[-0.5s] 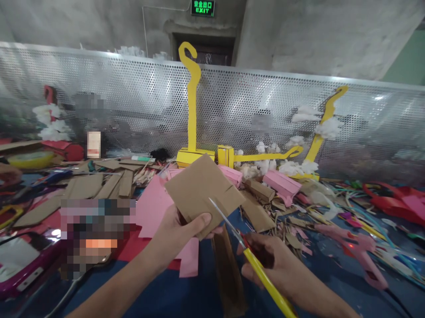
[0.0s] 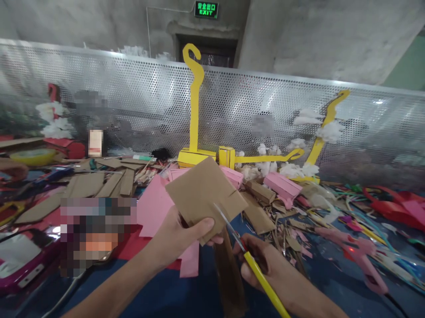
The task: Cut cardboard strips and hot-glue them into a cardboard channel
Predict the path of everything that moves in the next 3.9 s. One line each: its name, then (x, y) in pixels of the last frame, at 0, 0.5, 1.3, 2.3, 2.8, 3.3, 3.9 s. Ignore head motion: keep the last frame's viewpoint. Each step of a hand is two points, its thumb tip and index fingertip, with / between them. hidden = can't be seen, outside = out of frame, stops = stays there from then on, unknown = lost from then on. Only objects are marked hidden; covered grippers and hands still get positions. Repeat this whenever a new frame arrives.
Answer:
square brown cardboard piece: (206, 198) (209, 204) (211, 201) (213, 194) (171, 169) (200, 191) (217, 201)
scissors with yellow and red handles: (248, 257) (250, 258) (249, 251) (247, 245) (248, 245) (265, 226) (256, 249)
left hand: (219, 221)/(217, 216) (222, 225)/(222, 226) (193, 191)/(196, 190) (209, 205)/(209, 205) (178, 183)/(170, 181) (193, 192)/(191, 187) (200, 198)/(198, 203)
right hand: (232, 270)/(236, 259) (237, 277)/(239, 267) (235, 264)/(244, 258) (247, 266)/(235, 253) (250, 265)/(245, 261) (262, 228)/(248, 231) (255, 262)/(251, 268)

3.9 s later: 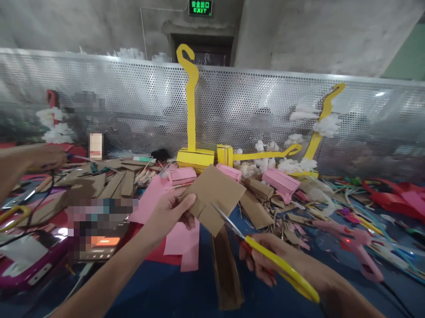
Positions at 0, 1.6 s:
scissors with yellow and red handles: (252, 243) (251, 254)
left hand: (198, 195)/(197, 201) (194, 193)/(199, 182)
right hand: (251, 255)/(248, 261) (241, 270)/(245, 270)

